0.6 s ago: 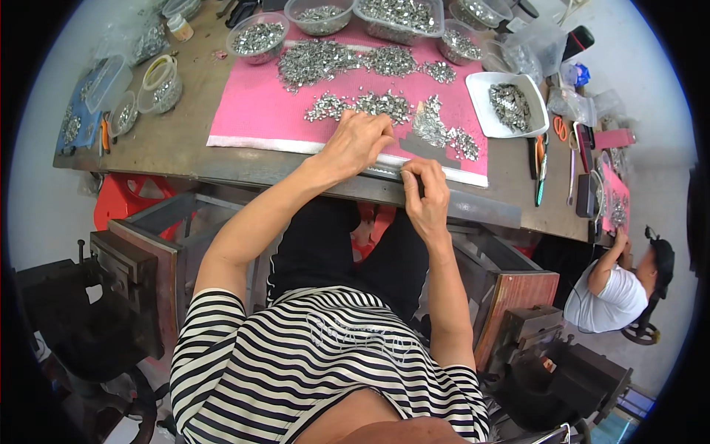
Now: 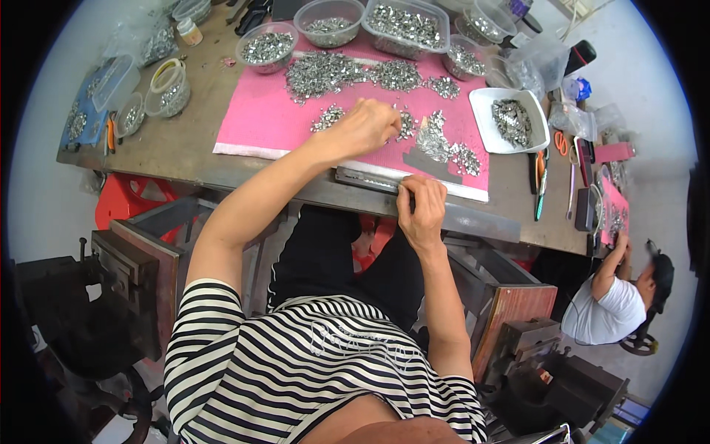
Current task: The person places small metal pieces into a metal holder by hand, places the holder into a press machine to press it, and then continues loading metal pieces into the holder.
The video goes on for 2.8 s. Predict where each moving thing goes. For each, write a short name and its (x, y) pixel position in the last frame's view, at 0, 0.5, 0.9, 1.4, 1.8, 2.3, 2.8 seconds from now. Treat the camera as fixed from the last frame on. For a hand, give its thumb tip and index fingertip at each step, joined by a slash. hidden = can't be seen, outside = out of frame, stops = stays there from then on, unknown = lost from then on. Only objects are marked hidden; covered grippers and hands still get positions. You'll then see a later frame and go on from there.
handful of small silver metal pieces: hidden hidden (382, 72) (385, 65) (388, 119) stops
left hand: (394, 130)/(392, 127) (382, 139)/(383, 136) (386, 138)/(383, 134) (402, 77)/(403, 72) (418, 167)/(418, 138) (414, 188)/(417, 169) (408, 160)/(409, 155)
right hand: (402, 187)/(406, 183) (404, 185)/(406, 184) (404, 185)/(406, 185) (394, 191)/(399, 186) (412, 186)/(415, 177) (433, 184)/(432, 178) (441, 180)/(437, 173)

